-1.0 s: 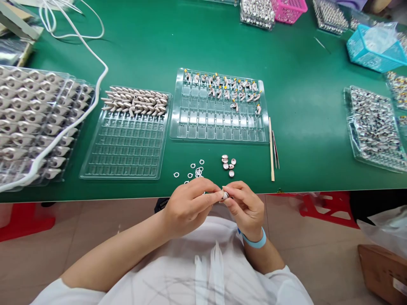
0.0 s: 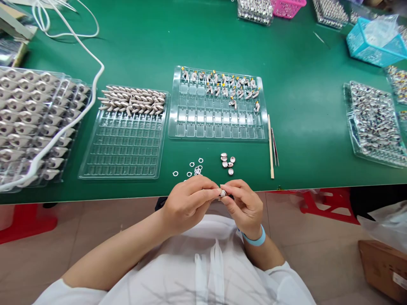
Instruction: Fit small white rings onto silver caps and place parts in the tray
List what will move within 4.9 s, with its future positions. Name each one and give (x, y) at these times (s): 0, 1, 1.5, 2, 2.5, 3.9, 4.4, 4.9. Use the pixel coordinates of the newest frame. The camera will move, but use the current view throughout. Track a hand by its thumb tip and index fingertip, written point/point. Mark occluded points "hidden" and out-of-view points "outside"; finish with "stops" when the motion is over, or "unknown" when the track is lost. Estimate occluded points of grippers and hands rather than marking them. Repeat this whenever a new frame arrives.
left hand: (212, 193)/(223, 196) (210, 192)/(227, 189) (210, 190)/(226, 186) (211, 191)/(225, 188) (210, 194)/(223, 195) (210, 194)/(219, 196) (211, 195)/(220, 197) (214, 194)/(225, 191)
right hand: (225, 199)/(223, 188) (224, 199)/(223, 190) (223, 195)/(221, 182) (223, 196)/(215, 183) (224, 199)/(217, 183) (222, 199)/(216, 184) (220, 202)/(216, 185) (224, 196)/(219, 183)

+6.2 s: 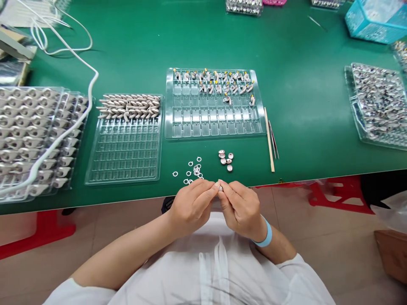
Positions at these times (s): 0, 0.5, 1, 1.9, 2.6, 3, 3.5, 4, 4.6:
left hand: (212, 194)/(224, 190) (211, 191)/(222, 187) (212, 186)/(222, 184) (217, 187)/(224, 184) (212, 188)/(224, 187) (211, 190)/(224, 189) (212, 191)/(224, 190) stops
right hand: (222, 196)/(218, 182) (221, 194)/(216, 180) (221, 190)/(216, 177) (228, 189)/(222, 175) stops

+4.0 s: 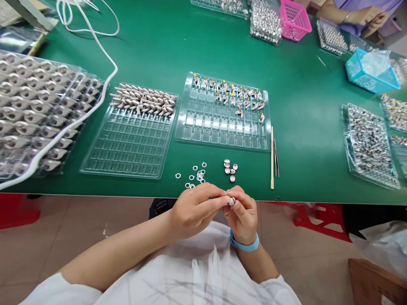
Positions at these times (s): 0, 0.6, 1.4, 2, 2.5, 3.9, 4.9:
small silver capped part: (231, 202) (231, 201) (229, 200) (228, 200) (228, 201) (226, 200) (224, 195)
left hand: (219, 203)/(232, 203) (219, 204)/(231, 202) (217, 203)/(230, 201) (216, 202)/(228, 202) (214, 202)/(228, 202) (215, 203)/(226, 204) (215, 198)/(229, 194)
right hand: (235, 202)/(231, 195) (233, 201)/(229, 195) (232, 202)/(228, 193) (228, 205)/(228, 193) (229, 207)/(231, 193) (228, 207)/(230, 195) (224, 202)/(222, 186)

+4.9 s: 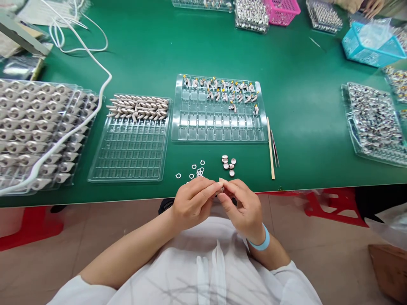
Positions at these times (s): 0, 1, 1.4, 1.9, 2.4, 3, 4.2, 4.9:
small silver capped part: (222, 189) (223, 191) (224, 188) (226, 191) (225, 192) (224, 192) (227, 192) (224, 199)
left hand: (214, 192)/(226, 186) (215, 194)/(224, 192) (217, 194)/(225, 192) (219, 196)/(227, 194) (217, 197)/(226, 196) (215, 198)/(226, 196) (224, 195)/(226, 196) (224, 201)/(225, 203)
right hand: (223, 196)/(219, 180) (225, 198)/(220, 183) (226, 196)/(220, 181) (227, 199)/(221, 184) (226, 200)/(221, 185) (225, 199)/(220, 185) (230, 199)/(226, 181) (228, 207)/(226, 188)

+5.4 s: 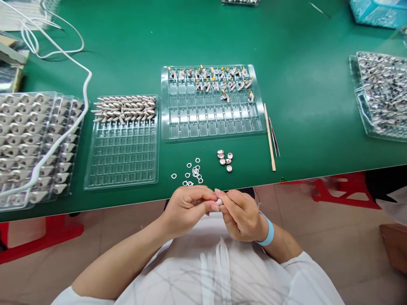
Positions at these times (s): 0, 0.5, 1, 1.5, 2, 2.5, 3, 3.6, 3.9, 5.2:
small silver capped part: (219, 202) (219, 204) (217, 197) (218, 195) (218, 198) (219, 202) (219, 204) (219, 203) (219, 204) (218, 192)
left hand: (218, 204)/(219, 207) (217, 204)/(218, 209) (215, 201)/(216, 202) (215, 198)/(218, 198) (217, 202)/(218, 206) (218, 206)/(217, 209) (220, 209)/(217, 207) (220, 208)/(219, 207) (221, 208)/(219, 209) (219, 195)/(217, 200)
right hand: (225, 210)/(220, 192) (224, 211)/(218, 193) (222, 204)/(214, 186) (223, 202)/(215, 182) (224, 204)/(215, 187) (224, 210)/(215, 191) (224, 211)/(215, 193) (225, 209)/(216, 193) (225, 212)/(216, 195) (222, 200)/(214, 186)

